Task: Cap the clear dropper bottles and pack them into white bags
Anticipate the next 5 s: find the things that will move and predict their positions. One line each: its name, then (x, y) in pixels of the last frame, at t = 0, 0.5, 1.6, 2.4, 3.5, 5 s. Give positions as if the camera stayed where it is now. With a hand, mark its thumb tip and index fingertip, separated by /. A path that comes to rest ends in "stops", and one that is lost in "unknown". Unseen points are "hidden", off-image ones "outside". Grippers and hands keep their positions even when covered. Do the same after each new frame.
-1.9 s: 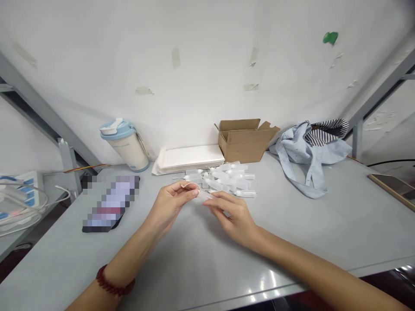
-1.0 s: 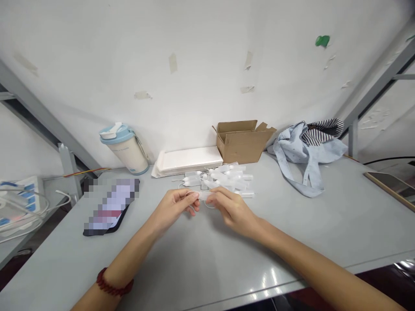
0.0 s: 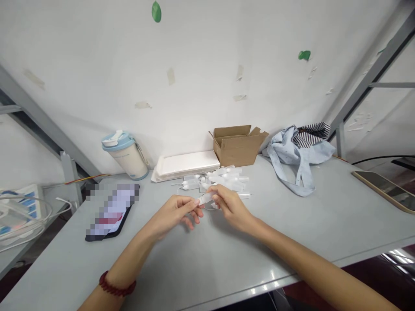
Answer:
clear dropper bottle: (205, 199) (208, 199) (210, 201) (189, 184) (185, 182) (193, 179)
left hand: (202, 200)/(204, 214) (204, 203)/(205, 210) (208, 206)/(202, 223) (183, 191)/(185, 193) (183, 188)/(183, 185) (206, 213)/(205, 217)

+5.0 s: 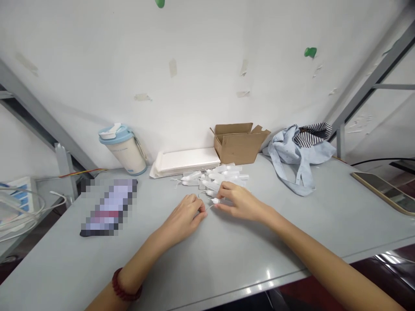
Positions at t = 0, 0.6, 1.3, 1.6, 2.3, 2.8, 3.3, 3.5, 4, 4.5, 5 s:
left hand: (204, 210)/(204, 214) (201, 198)/(205, 201) (203, 197)/(205, 201) (203, 196)/(202, 206) (204, 196)/(203, 204) (203, 196)/(203, 205) (203, 198)/(202, 205) (202, 200)/(203, 207) (204, 195)/(205, 202) (206, 204)/(207, 211) (205, 205)/(205, 212)
right hand: (216, 204)/(217, 202) (217, 192)/(213, 206) (216, 186)/(215, 200) (214, 188)/(223, 202) (214, 189)/(224, 200) (214, 188)/(222, 201) (213, 188)/(223, 201) (213, 190)/(222, 202) (214, 187)/(220, 200) (213, 190)/(223, 203) (213, 192)/(220, 205)

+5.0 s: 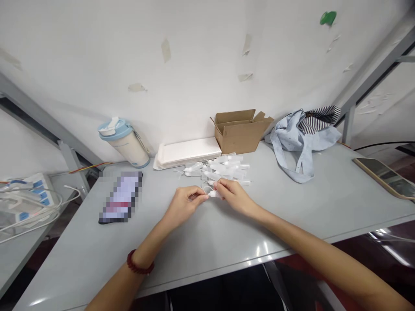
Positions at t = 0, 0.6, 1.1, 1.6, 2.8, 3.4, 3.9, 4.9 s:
clear dropper bottle: (217, 194) (200, 190) (187, 189) (191, 189) stops
clear dropper bottle: hidden hidden hidden (201, 169) (216, 191) stops
left hand: (207, 196)/(208, 202) (191, 194)/(191, 198) (177, 184)/(178, 186) (179, 177)/(181, 180) (204, 192)/(204, 195) stops
right hand: (214, 183)/(221, 195) (214, 180)/(215, 184) (193, 170)/(189, 170) (200, 171)/(194, 168) (218, 193)/(209, 187) stops

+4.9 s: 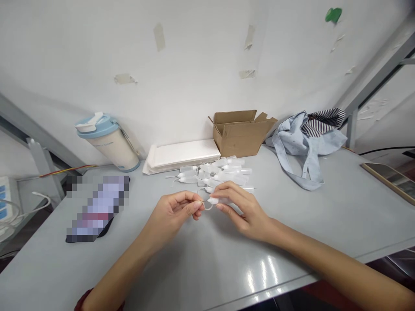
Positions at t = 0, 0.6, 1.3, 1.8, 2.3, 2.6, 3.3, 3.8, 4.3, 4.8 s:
clear dropper bottle: (186, 197) (186, 197) (186, 197) (186, 197) (186, 197) (186, 197) (186, 197) (186, 197) (186, 197) (177, 198)
clear dropper bottle: (217, 201) (214, 201) (213, 201) (213, 208) (212, 204) (210, 208) (212, 207) (193, 209) (186, 207) (177, 204)
clear dropper bottle: hidden hidden hidden hidden hidden (215, 191) (215, 191) (215, 192) (214, 193) (211, 202)
left hand: (201, 203)/(202, 209) (204, 206)/(203, 213) (201, 200)/(201, 207) (204, 206)/(199, 219) (200, 197)/(200, 214) (204, 203)/(198, 221) (205, 205)/(201, 217) (186, 212)/(178, 224) (192, 209)/(190, 190) (184, 207)/(181, 195)
right hand: (221, 204)/(210, 199) (223, 208)/(209, 207) (217, 205)/(207, 199) (217, 210)/(205, 208) (218, 207)/(206, 203) (216, 211)/(203, 206) (215, 207)/(206, 205) (218, 193)/(213, 188) (217, 197)/(214, 198) (212, 207)/(214, 205)

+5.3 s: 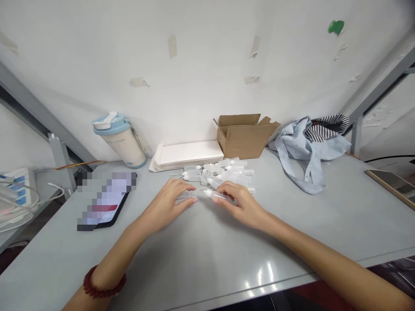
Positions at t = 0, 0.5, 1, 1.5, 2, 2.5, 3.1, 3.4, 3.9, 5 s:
clear dropper bottle: (215, 194) (215, 193) (217, 195) (217, 191) (216, 192) (216, 199) (215, 197) (217, 193) (213, 197) (181, 205)
left hand: (197, 199)/(196, 192) (200, 199)/(201, 206) (200, 188)/(198, 201) (201, 190)/(202, 202) (200, 190)/(202, 202) (203, 198)/(202, 210) (205, 196)/(205, 209) (201, 188)/(206, 199) (202, 194)/(200, 207) (184, 205)/(186, 181)
right hand: (215, 198)/(217, 201) (216, 196)/(216, 195) (218, 193)/(214, 197) (221, 189)/(215, 193) (220, 190)/(214, 196) (219, 197)/(216, 202) (221, 198)/(215, 197) (222, 193)/(216, 195) (217, 198)/(211, 200) (218, 197)/(210, 192)

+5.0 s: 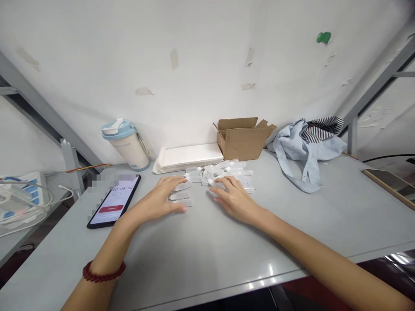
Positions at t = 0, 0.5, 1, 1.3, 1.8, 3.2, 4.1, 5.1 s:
clear dropper bottle: (181, 195) (190, 202) (191, 204) (191, 204) (191, 204) hidden hidden hidden
clear dropper bottle: (182, 203) (190, 210) stops
clear dropper bottle: (217, 184) (216, 189) (217, 191) (215, 194) (214, 195) (213, 197) (212, 201) (212, 197)
left hand: (185, 203)/(187, 181) (193, 215)/(198, 200) (194, 191)/(198, 188) (197, 194)/(201, 199) (200, 192)/(203, 200) (199, 194)/(202, 202) (202, 199)/(203, 211) (204, 196)/(201, 206)
right hand: (217, 196)/(210, 191) (220, 194)/(215, 197) (217, 194)/(218, 197) (217, 197)/(217, 197) (217, 198)/(211, 193) (217, 199)/(210, 195) (223, 204)/(210, 204) (217, 202)/(209, 198)

